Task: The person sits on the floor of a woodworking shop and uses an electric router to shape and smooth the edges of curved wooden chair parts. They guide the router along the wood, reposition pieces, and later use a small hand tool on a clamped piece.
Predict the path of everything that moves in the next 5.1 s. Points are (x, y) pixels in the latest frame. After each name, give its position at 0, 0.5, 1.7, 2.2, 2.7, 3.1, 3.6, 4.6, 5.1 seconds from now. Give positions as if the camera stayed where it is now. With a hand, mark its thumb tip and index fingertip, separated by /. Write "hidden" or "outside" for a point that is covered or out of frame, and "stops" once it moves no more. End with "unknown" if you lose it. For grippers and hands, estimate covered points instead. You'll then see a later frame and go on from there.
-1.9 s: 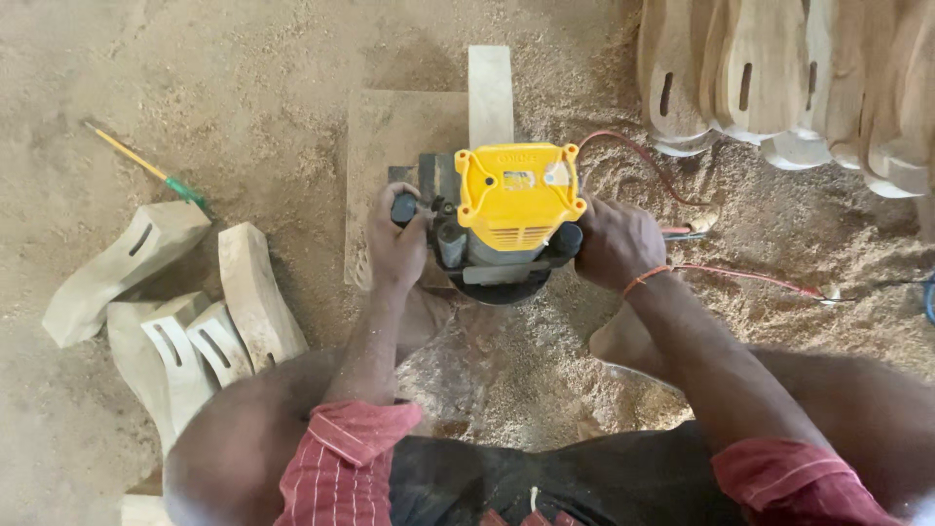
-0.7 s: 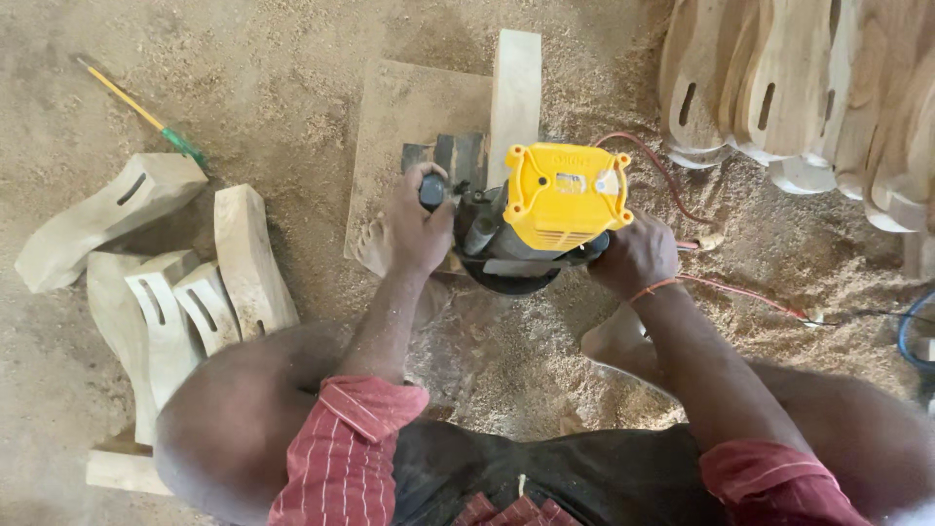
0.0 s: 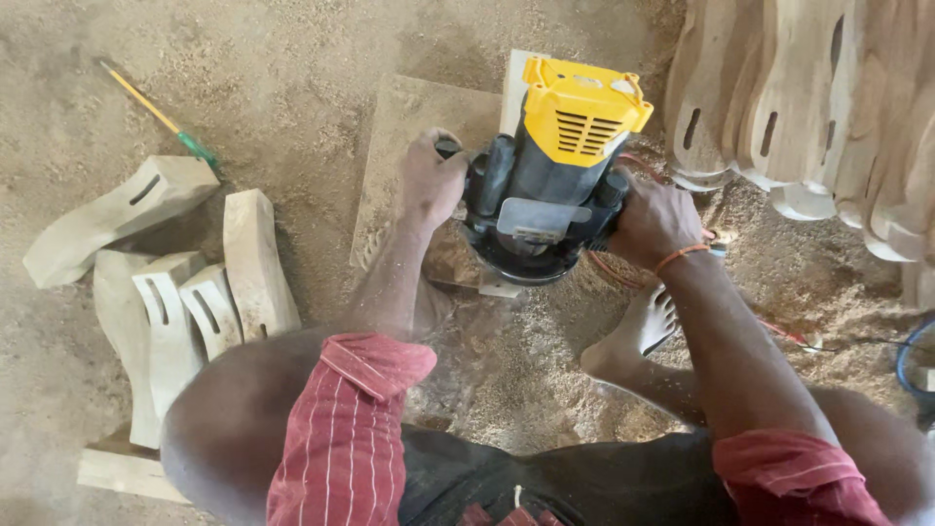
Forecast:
yellow and black electric router: (555, 169) (554, 231) (551, 222) (558, 171) (556, 180) (548, 217) (561, 158) (542, 193) (559, 153)
left hand: (467, 154)/(460, 151) (460, 207)/(451, 186) (460, 201)/(455, 187) (464, 158)/(462, 156) (463, 166)/(463, 163) (454, 201)/(451, 184) (468, 146)/(466, 141) (452, 174)/(455, 163) (464, 137)/(465, 130)
right hand: (601, 222)/(615, 188) (600, 256)/(604, 248) (599, 248)/(603, 235) (598, 222)/(615, 186) (598, 225)/(617, 192) (604, 245)/(602, 236) (596, 214)/(620, 182) (605, 230)/(610, 201) (603, 209)/(618, 173)

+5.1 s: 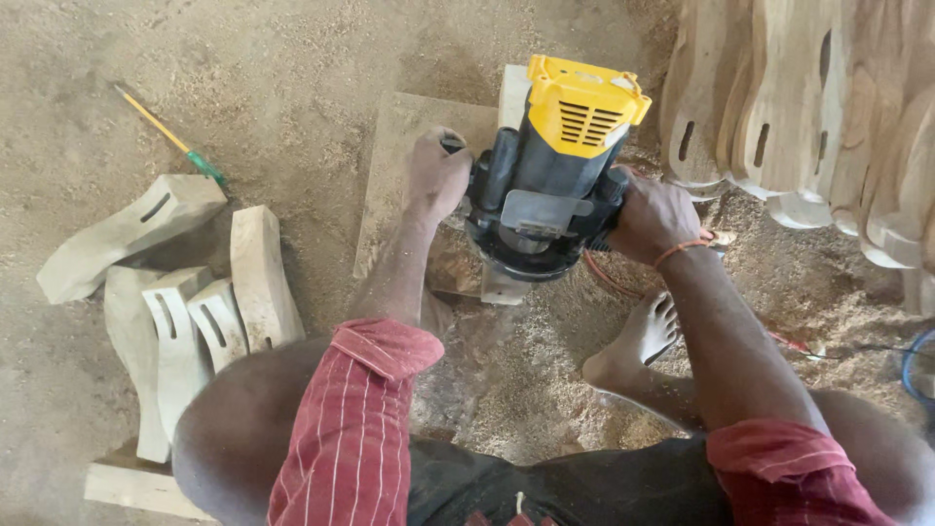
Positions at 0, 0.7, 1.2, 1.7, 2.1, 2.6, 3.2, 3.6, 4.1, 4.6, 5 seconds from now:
yellow and black electric router: (555, 168) (551, 229) (563, 162) (561, 197) (553, 208) (572, 153) (566, 215) (572, 163) (570, 175) (563, 205) (572, 149)
left hand: (462, 155)/(463, 147) (456, 212)/(454, 195) (466, 151)/(464, 144) (463, 184)/(461, 170) (458, 195)/(454, 176) (479, 150)/(475, 142) (465, 203)/(457, 179) (479, 158)/(473, 147) (477, 164)/(470, 152) (465, 190)/(462, 172) (479, 147)/(474, 139)
right hand: (600, 221)/(613, 186) (600, 257)/(600, 243) (600, 217)/(618, 188) (606, 243)/(613, 217) (606, 244)/(607, 233) (610, 206)/(626, 183) (609, 249)/(607, 229) (616, 212)/(624, 192) (608, 220)/(620, 197) (611, 236)/(610, 220) (621, 201)/(630, 183)

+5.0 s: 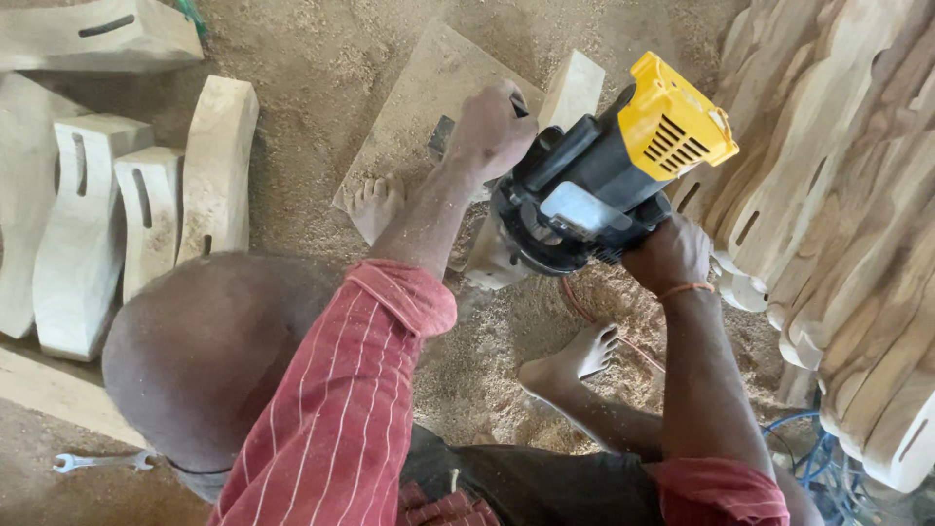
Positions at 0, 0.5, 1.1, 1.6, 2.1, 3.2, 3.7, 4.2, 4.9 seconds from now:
yellow and black electric router: (608, 168) (577, 229) (607, 164) (583, 209) (593, 185) (575, 226) (594, 168) (565, 202) (583, 160)
left hand: (525, 128)/(520, 117) (497, 175)/(500, 152) (523, 121)/(519, 110) (501, 162)/(505, 142) (508, 141)/(513, 126) (494, 169)/(498, 149) (507, 121)/(510, 113) (486, 153)/(492, 140) (505, 117)/(509, 114)
right hand: (626, 234)/(641, 221) (599, 269)/(606, 254) (623, 230)/(640, 215) (604, 258)/(614, 241) (609, 246)/(629, 226) (593, 259)/(600, 254) (615, 230)/(636, 200) (600, 246)/(616, 230) (608, 230)/(637, 190)

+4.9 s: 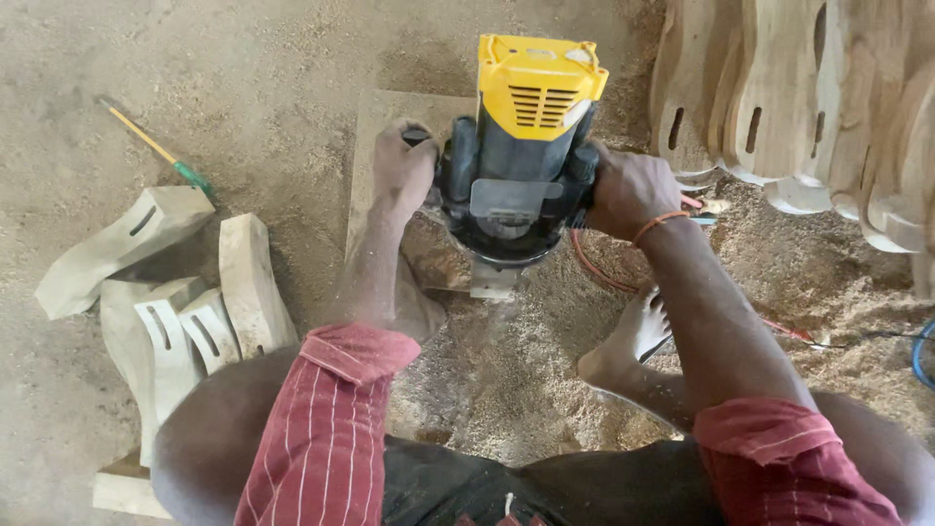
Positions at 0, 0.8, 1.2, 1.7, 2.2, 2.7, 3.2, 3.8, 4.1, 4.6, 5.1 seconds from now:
yellow and black electric router: (520, 149) (509, 216) (515, 168) (508, 152) (496, 204) (506, 143) (500, 199) (512, 143) (509, 144) (505, 202) (516, 139)
left hand: (430, 147)/(433, 143) (427, 200)/(425, 187) (421, 162)/(425, 153) (418, 153)/(427, 147) (414, 198)/(417, 179) (414, 147)/(424, 138) (417, 194)/(419, 176) (418, 145)/(424, 140) (420, 143)/(428, 135) (420, 195)/(420, 182) (422, 136)/(432, 132)
right hand: (577, 202)/(589, 151) (579, 222)/(581, 206) (580, 208)/(588, 177) (578, 199)/(593, 171) (575, 215)/(576, 201) (570, 199)/(589, 162) (576, 211)/(580, 199) (580, 199)/(589, 156) (577, 196)/(591, 163) (578, 212)/(579, 197) (580, 191)/(591, 155)

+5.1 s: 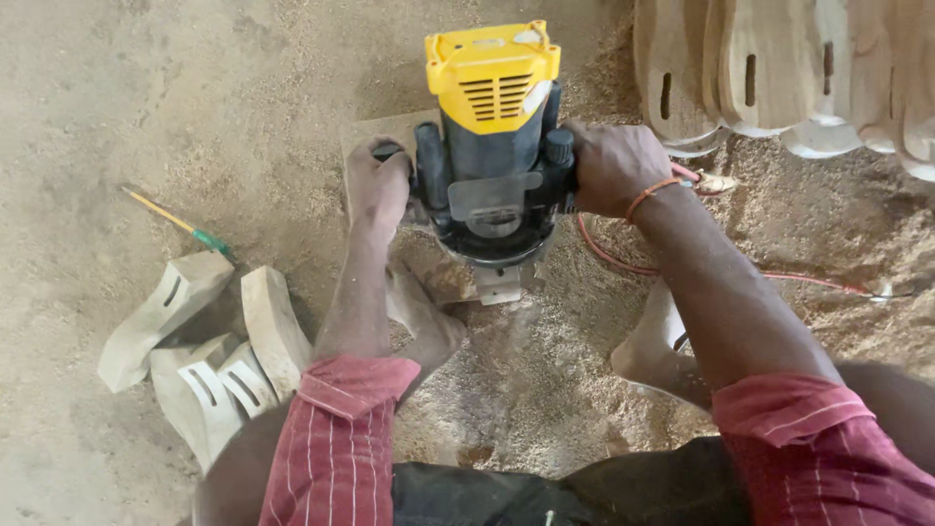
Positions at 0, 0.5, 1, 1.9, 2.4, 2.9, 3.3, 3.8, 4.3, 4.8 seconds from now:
yellow and black electric router: (492, 146) (525, 141) (522, 193) (516, 154) (521, 175) (514, 111) (519, 158) (519, 149) (510, 124) (522, 182)
left hand: (399, 163)/(408, 157) (425, 150)/(423, 149) (419, 205)/(408, 188) (417, 164)/(413, 158) (420, 192)/(414, 175) (422, 133)/(420, 129) (417, 175)/(411, 161) (417, 170)/(412, 159) (412, 144)/(411, 137) (420, 194)/(409, 176)
right hand: (570, 185)/(574, 145) (587, 180)/(592, 143) (582, 203)/(583, 195) (578, 181)/(579, 144) (585, 190)/(590, 180) (587, 154)/(596, 125) (580, 185)/(581, 154) (587, 177)/(589, 155) (575, 160)/(579, 124) (580, 192)/(586, 185)

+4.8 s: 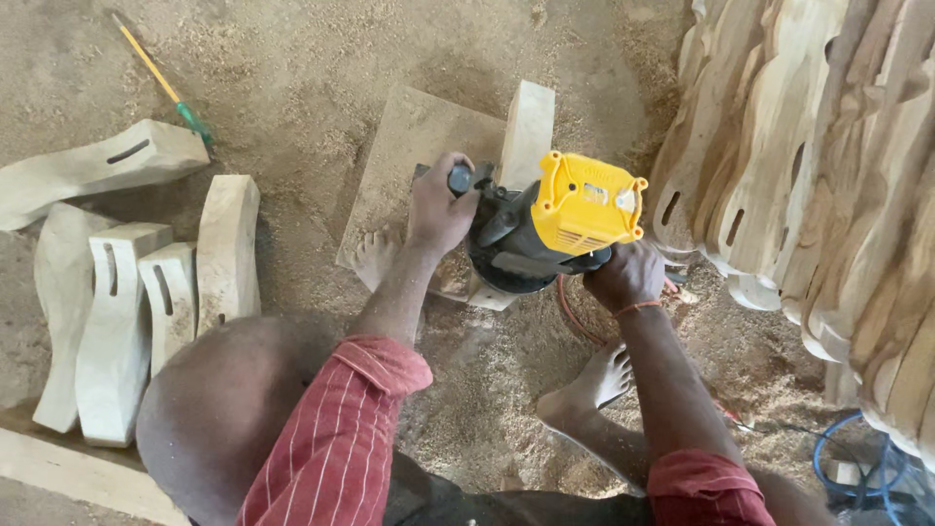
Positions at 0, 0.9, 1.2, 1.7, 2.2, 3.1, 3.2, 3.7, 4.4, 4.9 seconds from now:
yellow and black electric router: (555, 222) (570, 161) (567, 174) (564, 184) (555, 228) (567, 173) (562, 182) (552, 195) (542, 216) (557, 166)
left hand: (470, 189)/(470, 170) (491, 134)/(484, 133) (481, 146)/(482, 140) (475, 157)/(476, 148) (471, 192)/(468, 176) (479, 140)/(479, 136) (479, 148)/(478, 142) (468, 166)/(469, 153) (463, 179)/(465, 164) (471, 141)/(473, 138)
right hand: (590, 253)/(597, 250) (608, 219)/(620, 198) (600, 229)/(614, 193) (594, 235)/(612, 200) (590, 244)/(595, 236) (606, 225)/(614, 191) (605, 233)/(612, 195) (598, 241)/(608, 215) (589, 242)/(591, 233) (598, 220)/(610, 187)

